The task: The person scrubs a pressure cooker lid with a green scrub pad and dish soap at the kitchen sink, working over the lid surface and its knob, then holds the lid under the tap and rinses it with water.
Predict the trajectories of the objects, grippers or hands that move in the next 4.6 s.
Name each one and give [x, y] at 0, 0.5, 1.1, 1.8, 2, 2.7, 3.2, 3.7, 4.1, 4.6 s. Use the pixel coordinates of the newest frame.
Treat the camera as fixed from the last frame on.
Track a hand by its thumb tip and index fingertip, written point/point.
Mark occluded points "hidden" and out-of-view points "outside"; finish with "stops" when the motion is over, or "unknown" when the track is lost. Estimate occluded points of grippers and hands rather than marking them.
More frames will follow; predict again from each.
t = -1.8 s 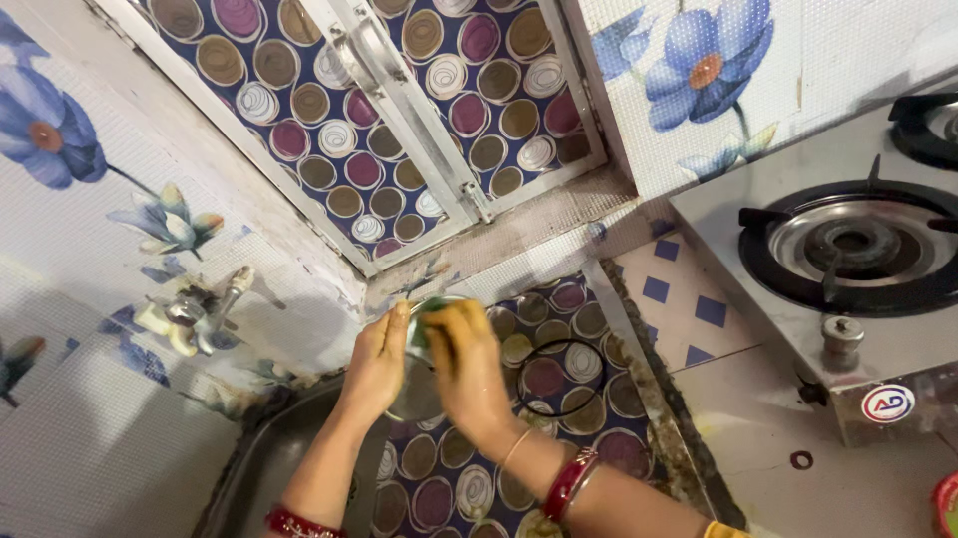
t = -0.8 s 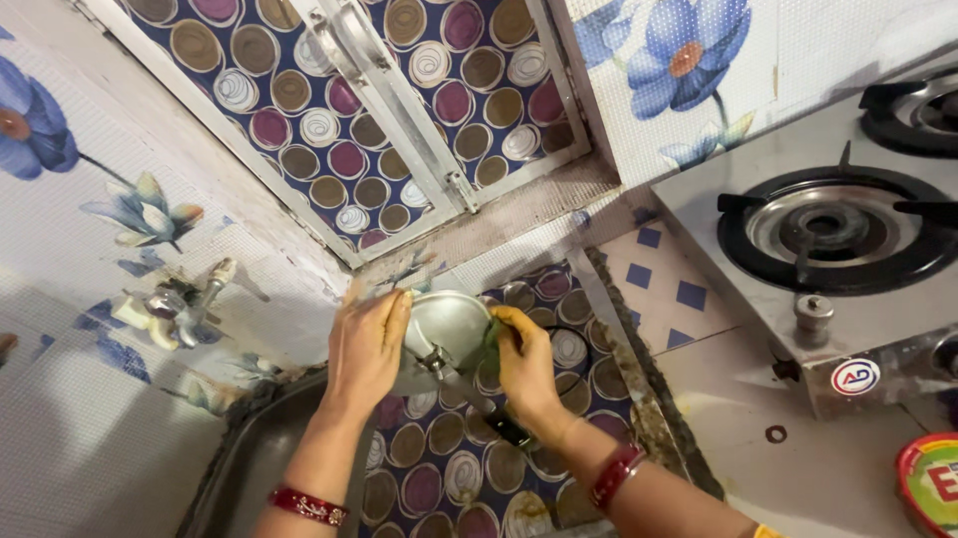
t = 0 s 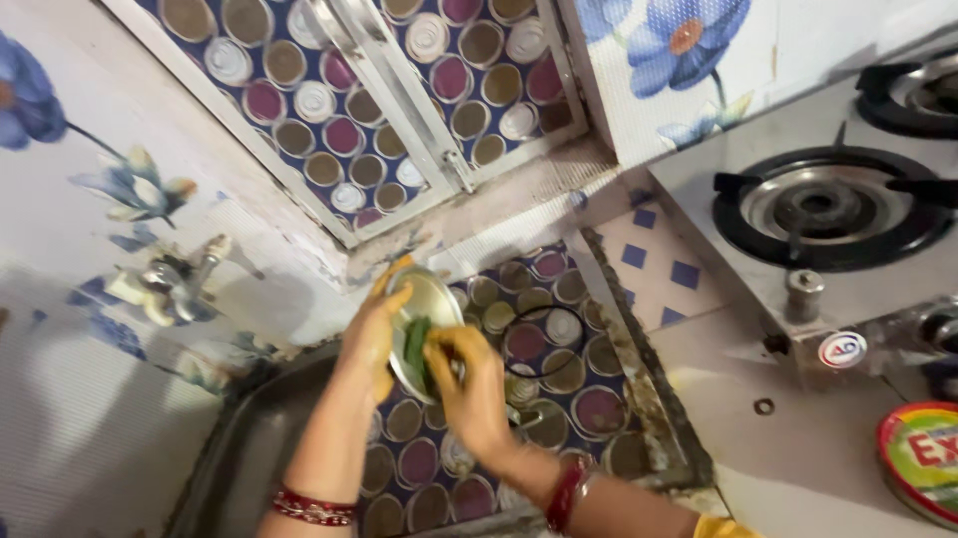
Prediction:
metal pressure cooker lid: [425, 329] [436, 340] [437, 333] [436, 331] [433, 335] [437, 331] [436, 326] [436, 327] [437, 330] [446, 321]
green scrub pad: [418, 347] [468, 313] [417, 376] [440, 372] [443, 343] [451, 332] [455, 352] [439, 364] [477, 331] [426, 323]
left hand: [405, 291]/[408, 260] [427, 292]/[445, 264] [421, 290]/[447, 264] [426, 297]/[445, 268] [428, 296]/[446, 266] [432, 293]/[451, 266] [431, 288]/[447, 259] [428, 291]/[445, 259] [436, 305]/[454, 265] [436, 292]/[450, 270]
right hand: [432, 351]/[435, 337] [470, 311]/[469, 303] [434, 401]/[423, 384] [462, 385]/[444, 367] [463, 353]/[465, 343] [464, 353]/[455, 339] [464, 365]/[461, 342] [456, 392]/[438, 376] [486, 362]/[474, 352] [437, 337]/[430, 322]

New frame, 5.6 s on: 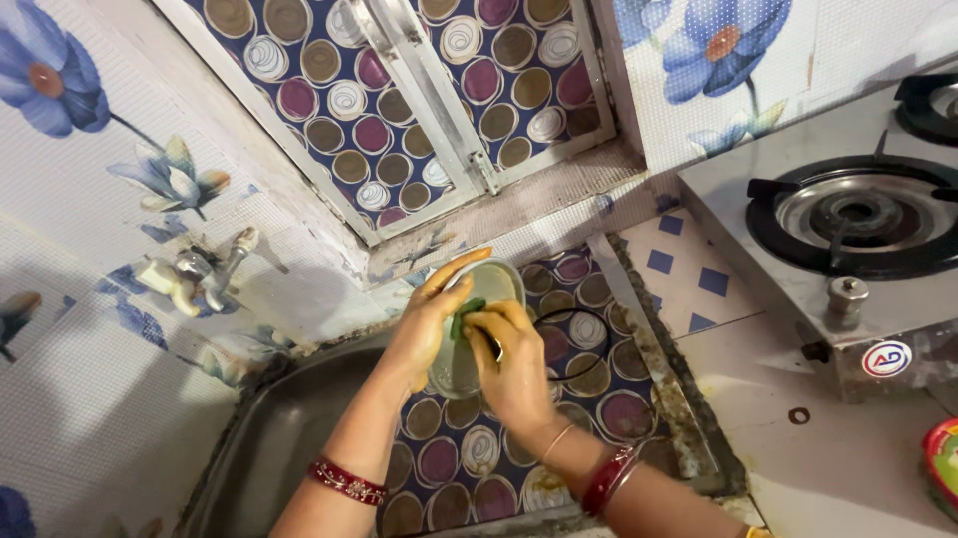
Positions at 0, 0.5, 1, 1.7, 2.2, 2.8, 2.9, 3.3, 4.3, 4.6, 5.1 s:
metal pressure cooker lid: [473, 320] [468, 324] [471, 318] [471, 329] [470, 325] [479, 308] [476, 318] [462, 319] [454, 324] [460, 317] [464, 319]
green scrub pad: [467, 315] [480, 286] [463, 286] [466, 309] [485, 307] [468, 307] [456, 306] [498, 323] [455, 293] stops
left hand: [469, 281]/[486, 257] [473, 276]/[493, 257] [455, 272]/[482, 257] [463, 279]/[494, 263] [461, 278]/[489, 256] [466, 272]/[497, 258] [458, 277]/[489, 259] [441, 269]/[468, 251] [461, 263]/[486, 258] [457, 261]/[483, 248] [455, 258]/[471, 246]
right hand: [471, 324]/[472, 310] [475, 301]/[480, 298] [462, 322]/[461, 308] [490, 336]/[470, 314] [487, 303]/[493, 294] [471, 322]/[473, 309] [465, 320]/[464, 308] [493, 310]/[496, 305] [474, 323]/[457, 301] [475, 320]/[458, 295] [474, 313]/[463, 295]

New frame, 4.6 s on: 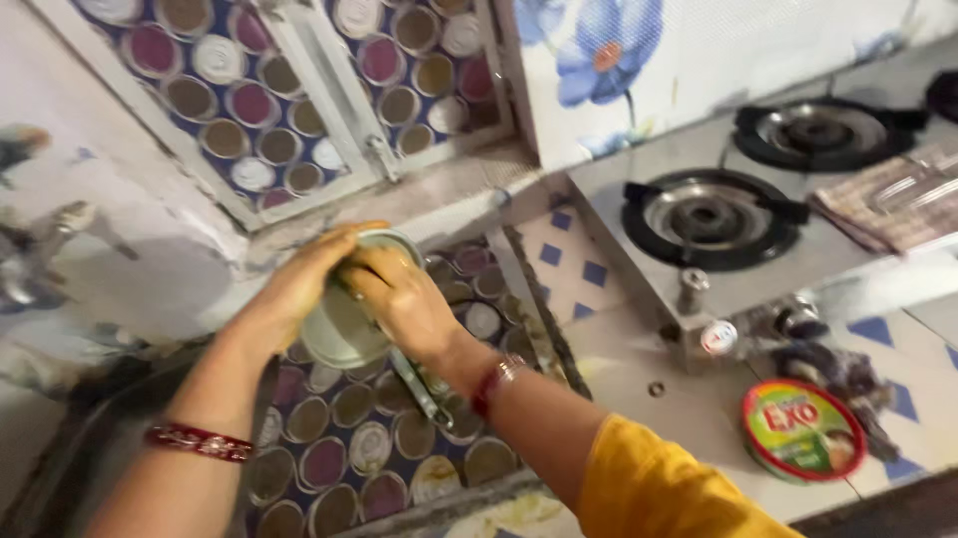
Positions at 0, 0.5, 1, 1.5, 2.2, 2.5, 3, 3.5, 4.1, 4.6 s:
metal pressure cooker lid: [352, 303] [355, 306] [367, 305] [364, 306] [351, 277] [356, 293] [358, 292] [364, 292] [359, 297] [361, 290]
green scrub pad: [346, 273] [353, 275] [370, 254] [357, 262] [346, 315] [364, 312] [370, 304] [359, 338] [386, 289] [388, 282]
left hand: [348, 243]/[377, 232] [345, 240]/[364, 230] [363, 228]/[390, 225] [356, 227]/[389, 215] [336, 230]/[363, 210] [349, 244]/[377, 227] stops
right hand: [367, 305]/[347, 278] [366, 299]/[353, 279] [391, 291]/[378, 270] [378, 289]/[356, 267] [355, 327]/[349, 318] [373, 317]/[364, 301] [378, 317]/[369, 302] [382, 352]/[358, 342] [398, 294]/[399, 278] [393, 296]/[398, 283]

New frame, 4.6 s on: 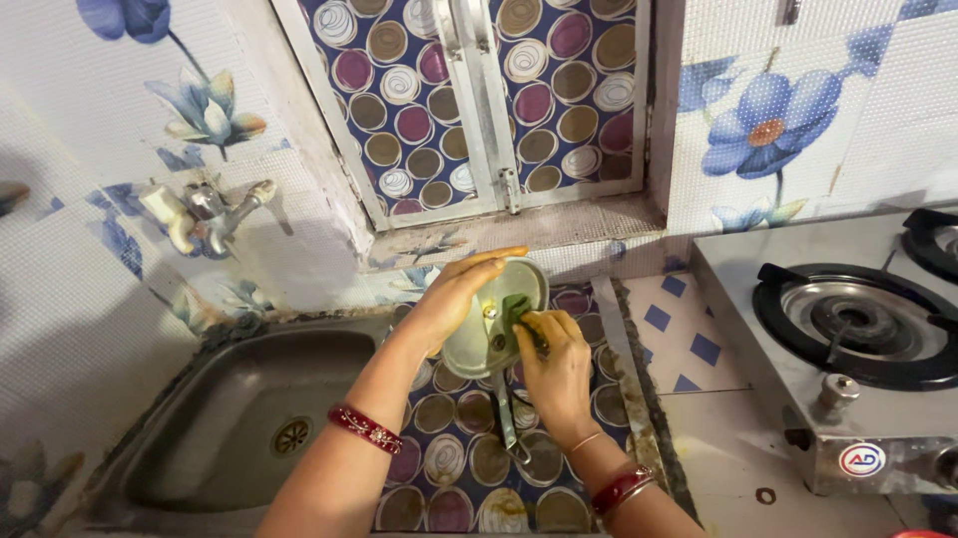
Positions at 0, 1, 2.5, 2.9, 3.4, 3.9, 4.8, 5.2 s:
green scrub pad: [518, 314] [483, 300] [489, 291] [488, 302] [486, 364] [508, 334] [513, 328] [461, 344]
right hand: [519, 329]/[526, 317] [484, 339]/[477, 314] [491, 325]/[489, 312] [482, 336]/[480, 321] [506, 384]/[492, 362] [513, 356]/[507, 337] [524, 313]/[525, 301] [469, 364]/[462, 341]

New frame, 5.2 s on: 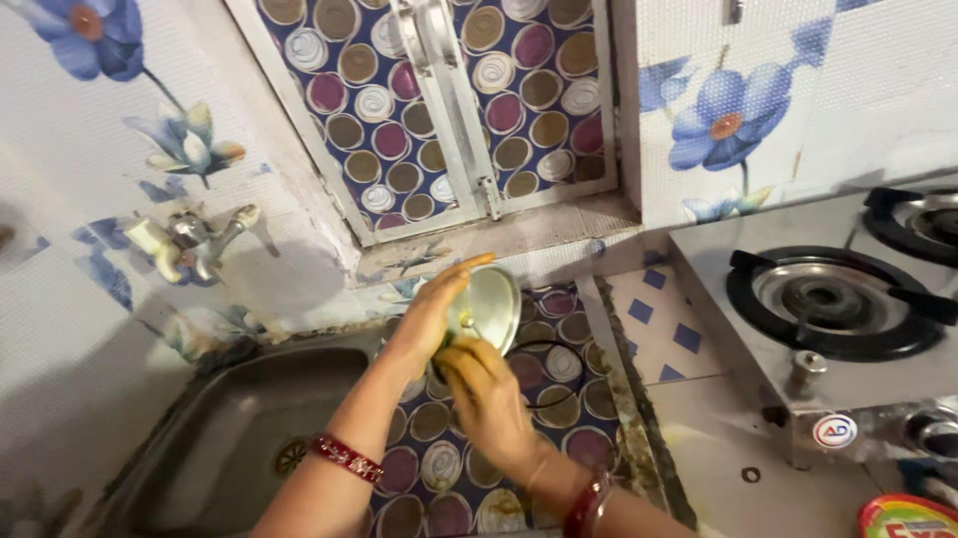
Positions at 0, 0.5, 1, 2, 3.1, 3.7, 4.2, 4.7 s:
metal pressure cooker lid: [476, 320] [477, 325] [477, 322] [475, 327] [471, 319] [457, 331] [458, 329] [477, 321]
green scrub pad: [445, 348] [506, 302] [480, 360] [475, 304] [441, 350] [463, 285] [484, 297] [506, 330]
right hand: [454, 367]/[445, 345] [499, 311]/[509, 298] [496, 388]/[480, 367] [465, 318]/[472, 302] [457, 365]/[450, 350] [482, 320]/[470, 298] [483, 307]/[482, 292] [502, 327]/[503, 319]

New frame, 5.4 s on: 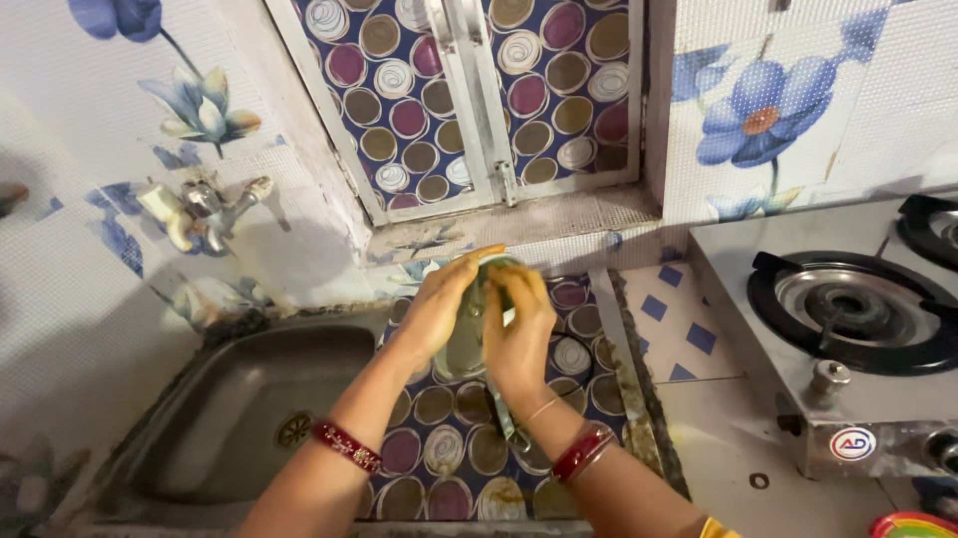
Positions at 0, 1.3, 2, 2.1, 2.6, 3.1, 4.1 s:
green scrub pad: [497, 273] [445, 360] [480, 359] [500, 342] [480, 281] [511, 292] [445, 343]
left hand: [471, 268]/[500, 258] [457, 274]/[487, 255] [459, 276]/[490, 262] [463, 277]/[494, 261] [453, 277]/[483, 256] [462, 275]/[489, 259] [458, 267]/[490, 248]
right hand: [491, 301]/[491, 288] [456, 379]/[449, 365] [505, 386]/[484, 365] [519, 374]/[499, 353] [499, 304]/[484, 284] [503, 313]/[500, 299] [450, 366]/[443, 346]

